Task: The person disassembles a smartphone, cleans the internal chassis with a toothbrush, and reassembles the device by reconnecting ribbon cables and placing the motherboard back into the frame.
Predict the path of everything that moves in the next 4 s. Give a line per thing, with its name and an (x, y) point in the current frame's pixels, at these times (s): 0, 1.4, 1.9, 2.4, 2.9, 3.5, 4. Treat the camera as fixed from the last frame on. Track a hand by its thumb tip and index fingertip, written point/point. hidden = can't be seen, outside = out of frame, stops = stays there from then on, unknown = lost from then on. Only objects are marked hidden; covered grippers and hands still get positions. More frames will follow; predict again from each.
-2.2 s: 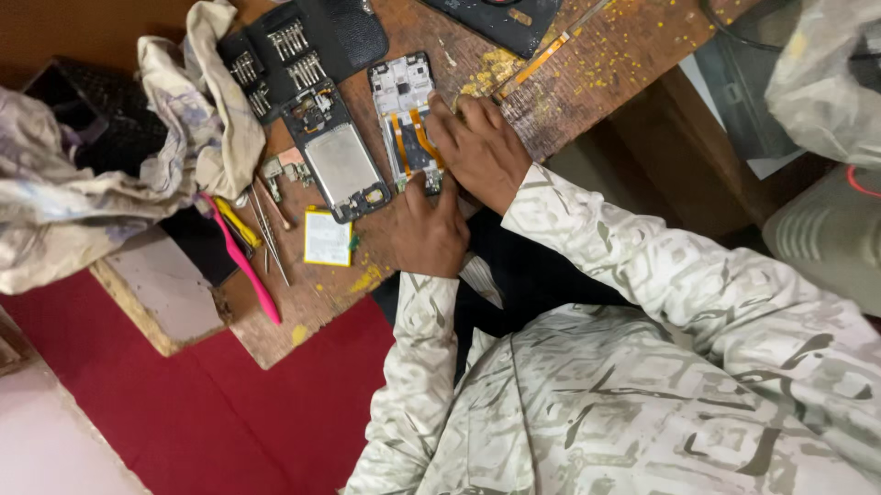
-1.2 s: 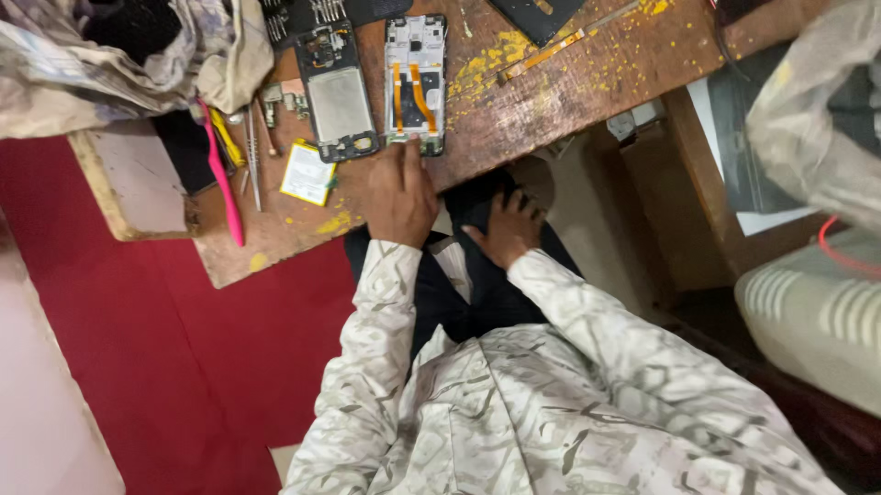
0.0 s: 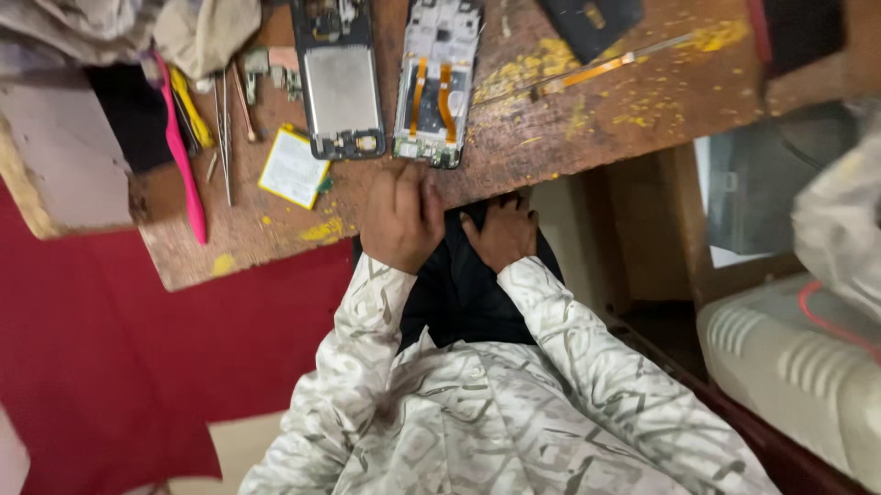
orange ribbon cable with small connector board: (588, 74) (573, 87) (482, 193) (450, 178) (430, 128) (450, 116) (456, 115)
left hand: (427, 178)/(418, 162) (413, 180)/(405, 164) (445, 244)/(449, 221) (430, 220)/(426, 212) (417, 172)/(419, 160) (421, 164)/(419, 153) (429, 166)/(422, 157)
right hand: (463, 219)/(497, 195) (563, 113)/(570, 100) (463, 248)/(468, 235) (441, 227)/(440, 208) (448, 183)/(450, 166) (448, 176)/(452, 148) (446, 171)/(452, 149)

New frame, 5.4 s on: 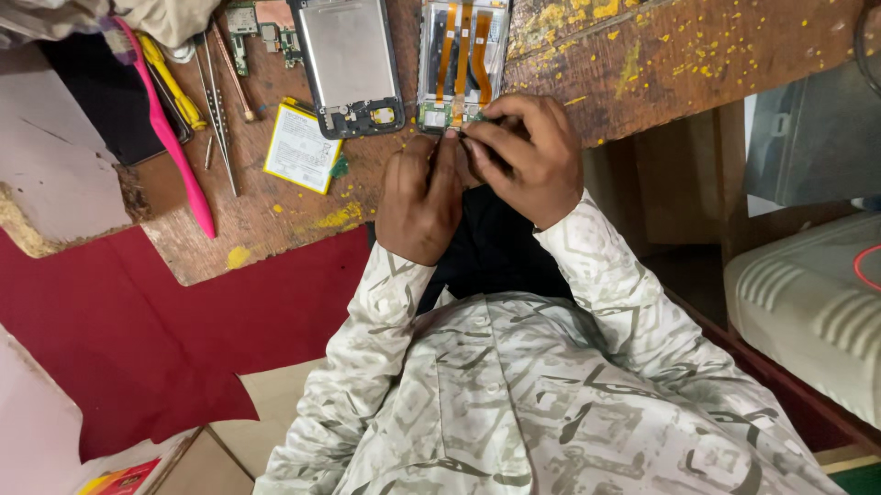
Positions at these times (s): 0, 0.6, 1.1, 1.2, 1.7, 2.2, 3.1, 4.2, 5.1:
silver phone chassis with orange cables: (463, 48) (459, 31) (465, 24) (464, 24) (467, 21) (489, 19) (482, 19) (481, 11) (484, 8)
black phone frame with metal plate: (348, 48) (348, 48) (348, 48) (348, 48) (353, 35) (340, 36) outside outside outside
orange ribbon cable with small connector board: (461, 69) (458, 55) (463, 53) (463, 53) (466, 50) (496, 45) (487, 47) (488, 38) (493, 34)
copper-colored screwdriver: (234, 76) (234, 76) (234, 76) (234, 76) (234, 76) (234, 76) (234, 76) (218, 69) (389, 68)
left hand: (450, 164)/(450, 129) (447, 160)/(447, 118) (450, 158)/(449, 119) (449, 155)/(448, 120) (422, 115)/(371, 84) (401, 111)/(353, 63) (394, 14)/outside (247, 113)/(237, 71) (399, 67)/(385, 69)
right hand: (474, 142)/(474, 126) (476, 142)/(464, 123) (474, 138)/(464, 119) (473, 139)/(465, 119) (476, 137)/(472, 119) (508, 129)/(507, 114) (501, 131)/(504, 117) (500, 123)/(501, 109) (502, 123)/(505, 108)

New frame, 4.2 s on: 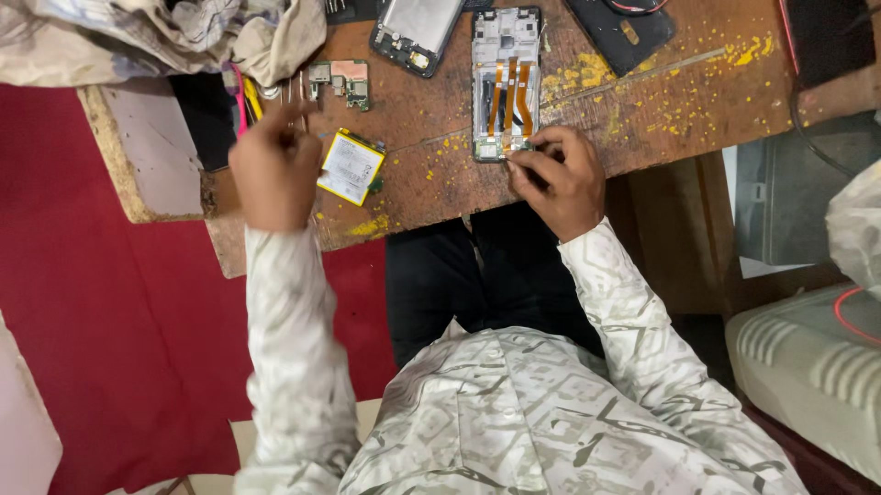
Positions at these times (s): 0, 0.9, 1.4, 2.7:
copper-colored screwdriver: (303, 104) (432, 113) stops
left hand: (314, 141)/(313, 111) (438, 117)/(427, 118) stops

